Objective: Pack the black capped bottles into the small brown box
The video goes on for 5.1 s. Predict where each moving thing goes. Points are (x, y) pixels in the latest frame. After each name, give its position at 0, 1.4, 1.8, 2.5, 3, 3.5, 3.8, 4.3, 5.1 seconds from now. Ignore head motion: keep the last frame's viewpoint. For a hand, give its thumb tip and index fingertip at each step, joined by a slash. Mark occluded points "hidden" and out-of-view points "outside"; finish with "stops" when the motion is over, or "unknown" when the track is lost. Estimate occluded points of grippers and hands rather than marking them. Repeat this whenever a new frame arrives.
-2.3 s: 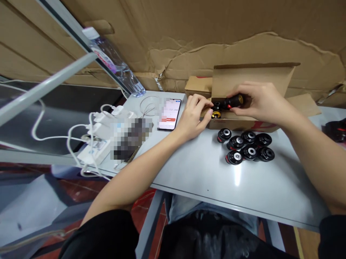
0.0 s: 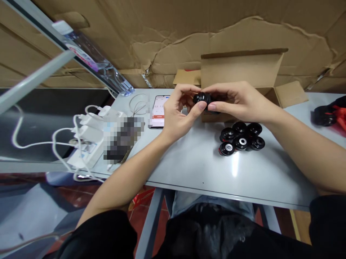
black bottle with red tab: (203, 100) (216, 83) (221, 79) (217, 85) (218, 88) (220, 93) (220, 102) (222, 106) (219, 107)
left hand: (202, 104)/(199, 91) (198, 98)/(199, 100) (199, 99)/(200, 101) (199, 100)/(200, 102) (200, 102)/(202, 102) (202, 103)/(202, 102) (203, 103)/(203, 102) (206, 108)/(206, 107) (207, 107)/(205, 108)
right hand: (204, 109)/(195, 100) (216, 81)/(204, 81) (221, 73)/(209, 79) (219, 83)/(207, 85) (215, 98)/(207, 88) (215, 107)/(213, 90) (217, 112)/(217, 101) (221, 115)/(217, 106) (218, 115)/(226, 104)

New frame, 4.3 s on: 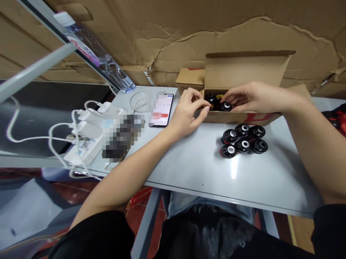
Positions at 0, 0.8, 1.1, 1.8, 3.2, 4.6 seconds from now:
black bottle with red tab: (230, 136) (230, 136) (230, 136) (230, 136) (219, 87) (226, 81)
left hand: (209, 108)/(209, 107) (210, 108)/(207, 108) (210, 108)/(208, 107) (209, 112)/(209, 106) (203, 100)/(209, 79) (209, 107)/(210, 103)
right hand: (224, 116)/(220, 107) (221, 116)/(229, 105) (224, 115)/(230, 107) (226, 116)/(228, 111) (217, 94)/(206, 86) (219, 91)/(217, 84)

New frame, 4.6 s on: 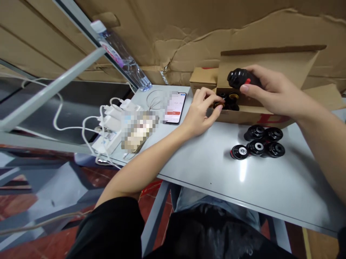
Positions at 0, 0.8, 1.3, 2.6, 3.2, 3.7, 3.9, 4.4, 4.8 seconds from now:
black bottle with red tab: (242, 79) (238, 77) (247, 74) hidden (252, 71) (250, 95) (249, 97) (244, 99) (243, 99)
black bottle with red tab: (239, 152) (239, 152) (239, 152) (239, 152) (239, 152) (239, 152) (239, 152) (239, 152) (235, 135)
left hand: (221, 106)/(222, 102) (222, 107)/(222, 104) (219, 107)/(220, 103) (220, 107)/(221, 101) (218, 107)/(220, 102) (220, 108)/(222, 104) (224, 114)/(225, 109) (236, 155)/(236, 147) (234, 142)/(232, 132)
right hand: (233, 89)/(231, 83) (237, 82)/(227, 75) (238, 84)/(236, 80) unknown

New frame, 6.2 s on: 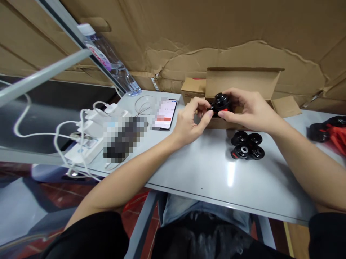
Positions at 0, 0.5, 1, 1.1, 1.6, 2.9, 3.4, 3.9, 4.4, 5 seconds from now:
black bottle with red tab: (221, 103) (243, 92) (242, 100) (240, 104) (245, 105) (247, 104) (249, 105) (249, 105) (239, 110) (233, 115)
black bottle with red tab: (241, 152) (241, 152) (241, 152) (241, 152) (241, 152) (240, 151) (225, 149) (219, 146) stops
left hand: (212, 112)/(209, 108) (208, 113)/(210, 111) (207, 111)/(209, 110) (206, 112)/(209, 110) (207, 111)/(209, 110) (228, 157)/(242, 149) (228, 155)/(229, 148) (225, 157)/(223, 144) (225, 159)/(222, 144) (222, 155)/(222, 143)
right hand: (216, 120)/(215, 105) (234, 107)/(237, 92) (236, 111)/(233, 100) (235, 114)/(230, 104) (236, 113)/(234, 101) (235, 113)/(231, 102) (234, 113)/(236, 107) (233, 114)/(235, 107) (229, 116)/(233, 110) (233, 115)/(232, 113)

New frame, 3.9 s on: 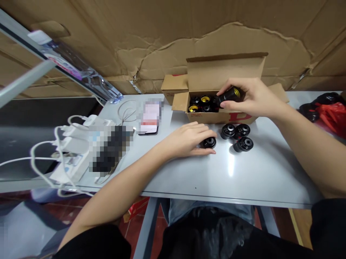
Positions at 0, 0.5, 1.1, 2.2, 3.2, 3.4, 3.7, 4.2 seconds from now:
black bottle with red tab: (230, 96) (223, 102) (217, 109) stops
black bottle with red tab: (209, 142) (208, 142) (206, 142) (227, 105) (231, 91) stops
left hand: (216, 153)/(213, 140) (216, 155)/(212, 140) (212, 151)/(211, 139) (202, 121)/(194, 105) (192, 110)/(193, 112) stops
right hand: (217, 108)/(219, 99) (214, 110)/(219, 103) (217, 109)/(217, 107) (220, 117)/(225, 106) (220, 104)/(231, 90) (220, 103)/(227, 89) (219, 101)/(232, 87) (222, 100)/(234, 88)

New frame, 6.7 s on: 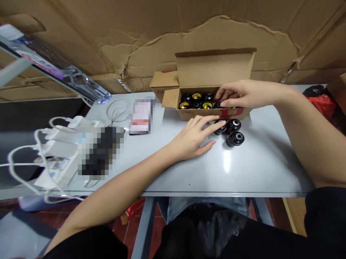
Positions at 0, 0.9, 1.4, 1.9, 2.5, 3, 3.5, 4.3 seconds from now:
black bottle with red tab: (220, 128) (205, 118) (220, 85) (221, 87) (219, 86) (224, 86) (224, 83) (222, 96)
left hand: (211, 139)/(224, 123) (205, 134)/(195, 112) (181, 106)/(179, 100) (183, 108)/(185, 103) (184, 109)/(187, 105) stops
right hand: (219, 110)/(216, 104) (202, 125)/(200, 118) (215, 96)/(215, 82) (217, 101)/(213, 86) (217, 98)/(212, 82) (221, 96)/(216, 83) (223, 98)/(213, 81) (225, 100)/(216, 95)

